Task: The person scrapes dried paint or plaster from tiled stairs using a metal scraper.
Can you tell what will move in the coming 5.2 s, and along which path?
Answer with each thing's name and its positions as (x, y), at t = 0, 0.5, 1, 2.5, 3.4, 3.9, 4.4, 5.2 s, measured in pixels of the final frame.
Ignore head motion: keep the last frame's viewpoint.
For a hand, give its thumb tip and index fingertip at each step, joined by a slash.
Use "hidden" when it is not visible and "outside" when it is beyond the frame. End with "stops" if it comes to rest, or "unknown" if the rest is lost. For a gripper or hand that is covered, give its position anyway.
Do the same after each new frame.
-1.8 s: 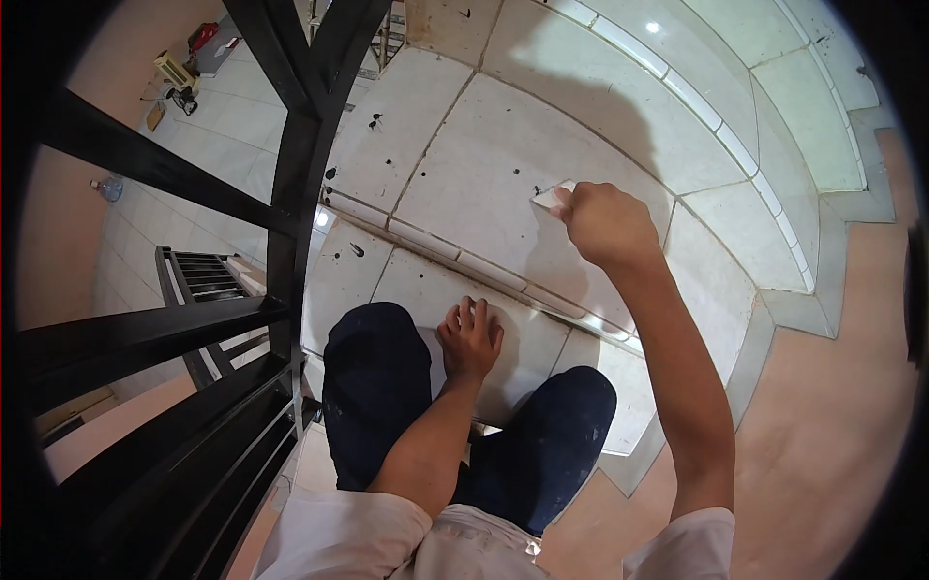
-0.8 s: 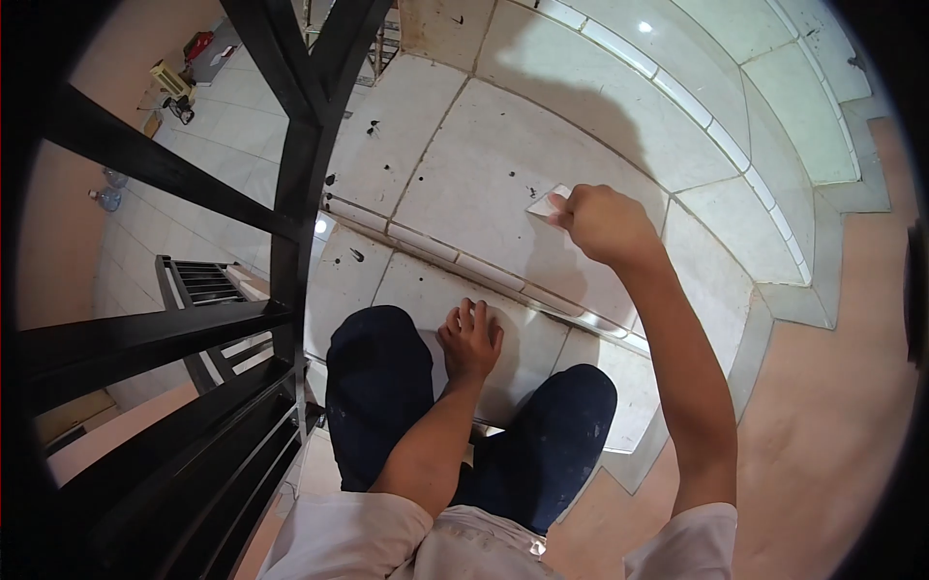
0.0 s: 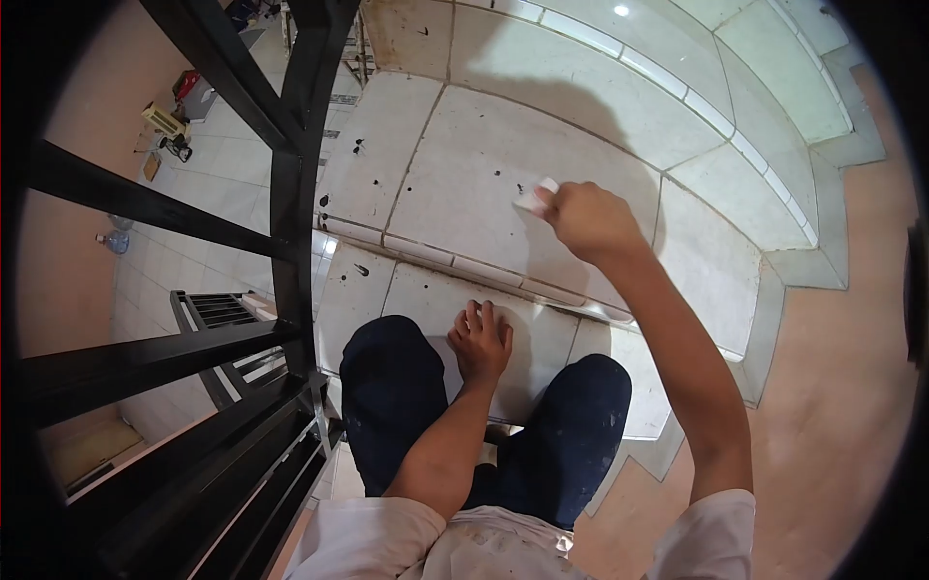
metal scraper: (536, 197) (532, 191) (533, 197) (534, 197) (508, 178) (510, 184) (506, 185) (501, 175)
right hand: (547, 205)/(565, 215) (540, 207)/(558, 216) (533, 197)/(560, 209) (547, 201)/(553, 206) (527, 188)/(536, 192) (511, 183)/(536, 184) (507, 187)/(537, 189) (506, 178)/(533, 181)

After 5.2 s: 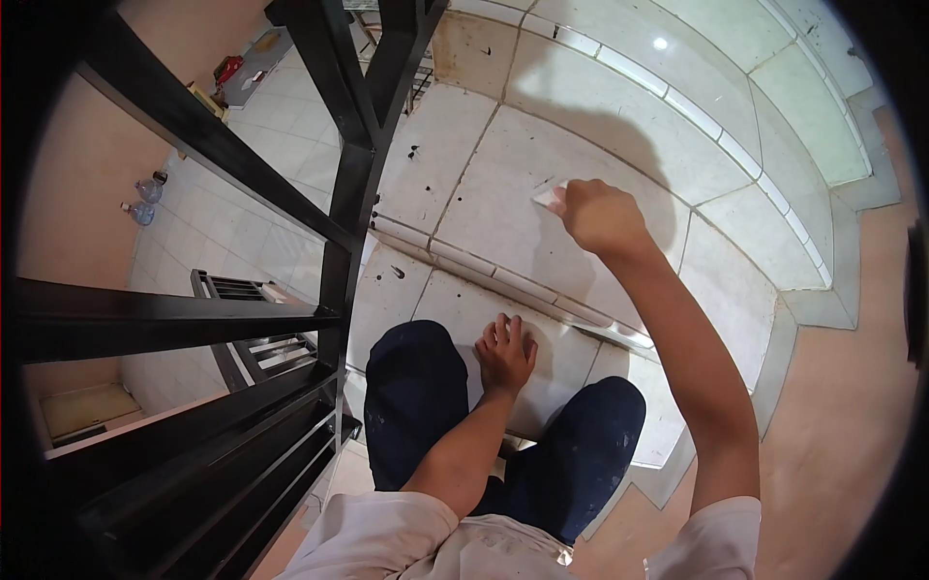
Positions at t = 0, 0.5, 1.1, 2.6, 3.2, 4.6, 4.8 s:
metal scraper: (549, 196) (554, 199) (551, 197) (567, 227) (560, 237) stops
right hand: (553, 199)/(576, 205) (556, 204)/(575, 207) (561, 205)/(573, 208) (571, 241)/(589, 249) (562, 250)/(574, 250) (556, 266)/(560, 241) (559, 264)/(561, 235)

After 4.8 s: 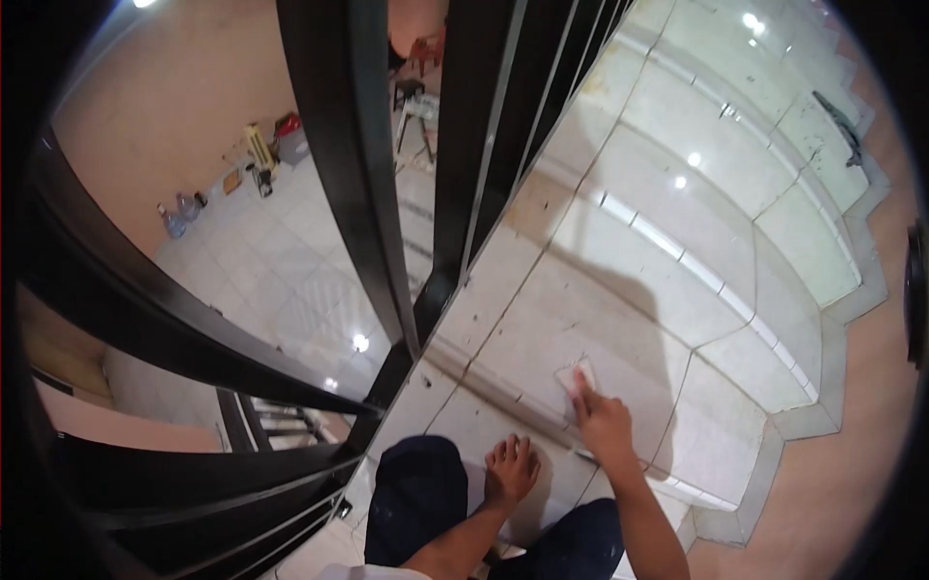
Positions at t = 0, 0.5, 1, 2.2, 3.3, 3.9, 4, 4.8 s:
metal scraper: (576, 378) (579, 381) (580, 384) (503, 341) (514, 333) (516, 327) (523, 335) (521, 336)
left hand: (536, 461)/(527, 439) (537, 466)/(526, 443) (547, 465)/(533, 437) (520, 445)/(503, 419) stops
right hand: (576, 396)/(580, 372) (577, 397)/(582, 375) (577, 398)/(582, 377) (508, 357)/(514, 346) (518, 342)/(536, 338) (522, 337)/(538, 328) stops

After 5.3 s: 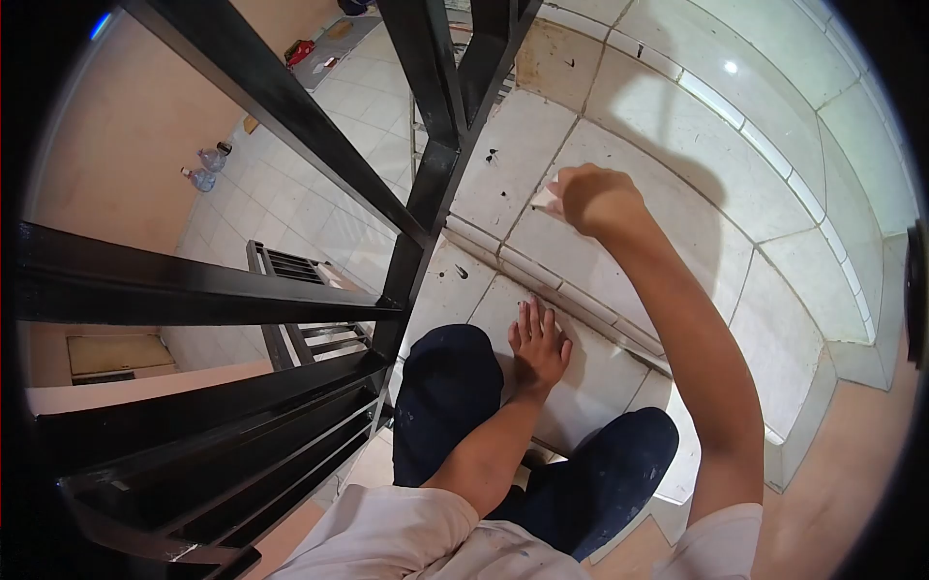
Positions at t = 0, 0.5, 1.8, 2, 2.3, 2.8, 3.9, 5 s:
metal scraper: (546, 196) (556, 210) (501, 209) (468, 210) (464, 197) stops
right hand: (561, 206)/(570, 192) (559, 212)/(574, 198) (507, 220)/(517, 210) (475, 227)/(477, 206) (475, 204)/(495, 198) (496, 202)/(495, 190) (478, 209)/(493, 199) (478, 205)/(491, 197)

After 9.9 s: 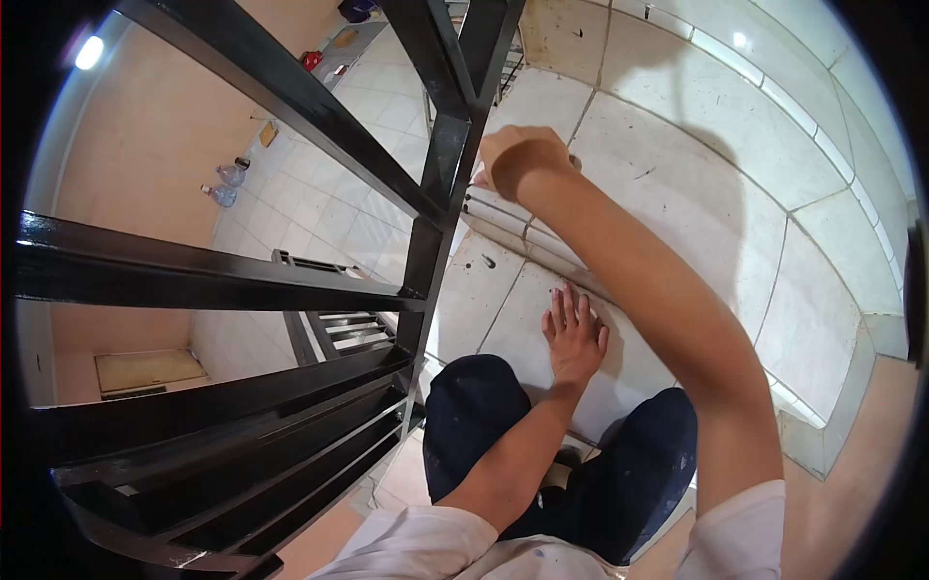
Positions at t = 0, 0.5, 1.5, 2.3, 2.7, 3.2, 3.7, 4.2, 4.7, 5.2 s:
right hand: (490, 183)/(510, 174) (487, 181)/(503, 173) (484, 178)/(500, 172) (492, 178)/(506, 174) (493, 174)/(506, 173) (495, 170)/(509, 175) (491, 174)/(502, 175) (492, 168)/(500, 170) (482, 167)/(490, 166) (485, 172)/(492, 169)

